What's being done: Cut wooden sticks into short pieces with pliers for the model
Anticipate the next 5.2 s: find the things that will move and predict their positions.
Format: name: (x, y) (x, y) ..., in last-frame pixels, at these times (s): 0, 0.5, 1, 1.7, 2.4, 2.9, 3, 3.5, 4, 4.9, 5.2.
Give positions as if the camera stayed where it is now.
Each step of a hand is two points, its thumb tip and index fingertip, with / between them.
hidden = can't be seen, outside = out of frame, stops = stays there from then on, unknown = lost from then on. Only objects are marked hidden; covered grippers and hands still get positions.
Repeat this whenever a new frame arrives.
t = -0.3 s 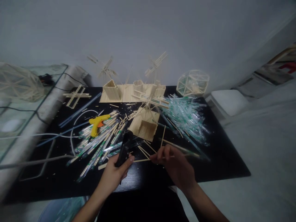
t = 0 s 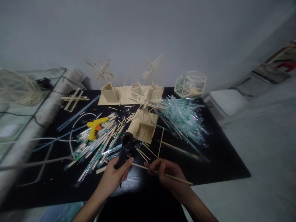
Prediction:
black cutting pliers: (126, 150) (132, 159) (131, 162) (134, 163) (133, 162) (133, 162) (133, 162) (131, 161) (131, 159) (133, 161) (133, 162)
long wooden stick: (162, 174) (142, 175) hidden hidden hidden (143, 156) (143, 156) (142, 156) (143, 155) hidden hidden
left hand: (134, 158)/(127, 168) (136, 166)/(134, 172) (129, 168)/(132, 158) (131, 168)/(133, 160) (134, 166)/(132, 161) (133, 164)/(132, 162) (134, 165)/(133, 164) (132, 164)/(130, 172) (131, 164)/(126, 162) (133, 166)/(127, 164) (134, 166)/(128, 163)
right hand: (162, 177)/(161, 177) (142, 175)/(138, 180) (144, 161)/(143, 168) (146, 160)/(148, 170) (145, 158)/(143, 166) (143, 157)/(142, 164) (143, 157)/(142, 165) (142, 157)/(143, 166) (144, 154)/(144, 164) (144, 156)/(147, 169) (144, 157)/(147, 169)

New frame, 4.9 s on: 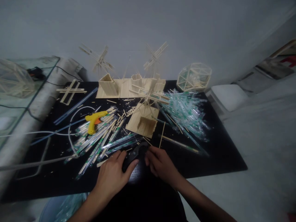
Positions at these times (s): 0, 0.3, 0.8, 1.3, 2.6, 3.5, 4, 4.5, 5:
black cutting pliers: (134, 155) (134, 155) (133, 155) (133, 156) (120, 147) (125, 142) (120, 140) (114, 139) (121, 142)
long wooden stick: hidden hidden hidden hidden (179, 158) (149, 160) (161, 163) stops
medium wooden stick piece: hidden hidden hidden hidden hidden (141, 163) (133, 156) (133, 150) (133, 150)
left hand: (134, 160)/(128, 157) (134, 160)/(128, 156) (135, 160)/(129, 156) (134, 161)/(128, 156) (127, 154)/(119, 167) (137, 149)/(135, 154) (133, 144)/(128, 147) (123, 143)/(121, 141) (126, 145)/(123, 147)
right hand: (145, 150)/(148, 162) (145, 151)/(148, 162) (145, 151)/(148, 161) (145, 151)/(148, 163) (157, 147)/(156, 149) (142, 168)/(147, 172) (150, 147)/(145, 151) (148, 153)/(148, 151) (148, 150)/(149, 152)

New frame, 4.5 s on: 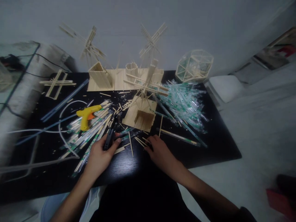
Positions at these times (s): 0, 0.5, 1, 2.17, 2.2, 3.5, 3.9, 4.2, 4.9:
black cutting pliers: (110, 134) (118, 137) (129, 131) (103, 138) (104, 138) (126, 139) (122, 137) (123, 138) (113, 147)
medium wooden stick piece: (131, 144) (131, 144) (131, 144) (109, 160) (110, 160) (136, 153) (133, 152) (131, 167) (136, 147)
short wooden stick piece: (141, 141) (141, 141) (141, 141) (141, 129) (141, 129) (136, 146) stops
left hand: (120, 139)/(118, 136) (123, 141)/(121, 143) (128, 138)/(123, 138) (113, 149)/(112, 150) (114, 149)/(113, 150) (136, 145)/(134, 145) (136, 145)/(131, 143) (137, 149)/(132, 146) (110, 149)/(120, 152)
right hand: (147, 147)/(146, 145) (147, 144)/(148, 146) (151, 144)/(148, 140) (149, 140)/(143, 138) (150, 140)/(143, 138) (135, 158)/(137, 158) (137, 155)/(136, 151) (137, 160)/(132, 160) (135, 147)/(133, 147)

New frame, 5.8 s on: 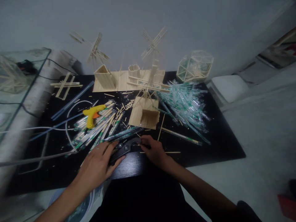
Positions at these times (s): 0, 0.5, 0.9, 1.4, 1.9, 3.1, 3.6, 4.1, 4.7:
black cutting pliers: (123, 149) (128, 149) (129, 148) (127, 146) (116, 144) (122, 144) (131, 144) stops
medium wooden stick piece: (140, 144) hidden hidden hidden (131, 140) hidden hidden hidden hidden
left hand: (122, 157)/(118, 143) (120, 155)/(121, 144) (109, 156)/(119, 147) (111, 154)/(117, 145) (119, 148)/(119, 150) (118, 148)/(116, 163) (128, 151)/(125, 149) (130, 152)/(127, 150) (131, 151)/(128, 147)
right hand: (140, 145)/(139, 140) (142, 145)/(141, 140) (143, 145)/(142, 142) (140, 145)/(142, 140) (149, 138)/(147, 139) (145, 146)/(146, 145) (142, 143)/(142, 145) (142, 141)/(145, 148) (142, 141)/(144, 148)

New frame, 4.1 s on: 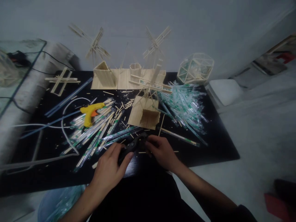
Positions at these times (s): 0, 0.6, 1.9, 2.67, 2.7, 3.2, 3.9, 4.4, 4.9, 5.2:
black cutting pliers: (131, 146) (132, 145) (132, 145) (132, 145) (132, 145) (119, 151) (111, 144) (118, 144) (124, 139) (110, 135)
long wooden stick: (155, 152) (155, 152) (155, 152) (155, 152) (155, 152) (155, 152) (155, 152) (155, 152) (144, 154) (139, 147)
left hand: (130, 153)/(126, 150) (130, 151)/(127, 147) (130, 151)/(126, 147) (129, 152)/(127, 148) (129, 152)/(127, 148) (119, 141)/(124, 161) (116, 148)/(119, 158) (124, 153)/(120, 164) (132, 148)/(131, 151) (121, 145)/(118, 149)
right hand: (142, 141)/(145, 149) (143, 141)/(144, 148) (141, 145)/(144, 150) (142, 144)/(143, 153) (142, 144)/(144, 153) (146, 141)/(144, 142) (146, 148)/(146, 147) (151, 152)/(149, 154) (141, 153)/(143, 155) (154, 151)/(154, 152)

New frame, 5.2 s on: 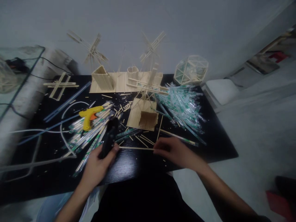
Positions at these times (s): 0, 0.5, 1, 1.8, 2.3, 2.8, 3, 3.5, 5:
black cutting pliers: (109, 138) (118, 160) (107, 147) (125, 153) (134, 167) (137, 168) (137, 169) (137, 166) (129, 137)
long wooden stick: (137, 149) (146, 144) (122, 125) (136, 141) (135, 138) (131, 139) (131, 139) (132, 138) (129, 126)
short wooden stick piece: (142, 142) (142, 142) (140, 140) (137, 136) (136, 142) (133, 146) (133, 146) (135, 147) hidden
left hand: (120, 148)/(117, 152) (124, 174)/(122, 174) (120, 155)/(118, 155) (130, 159)/(130, 158) (123, 165)/(130, 151) (127, 168)/(134, 150) (129, 171)/(134, 151) (131, 170)/(135, 149) (123, 148)/(122, 140)
right hand: (153, 152)/(153, 153) (153, 137)/(153, 128) (145, 145)/(138, 144) (133, 147)/(134, 145) (131, 153)/(133, 149) (130, 159)/(132, 156) (132, 162)/(132, 157) (133, 161)/(134, 158) (141, 139)/(137, 142)

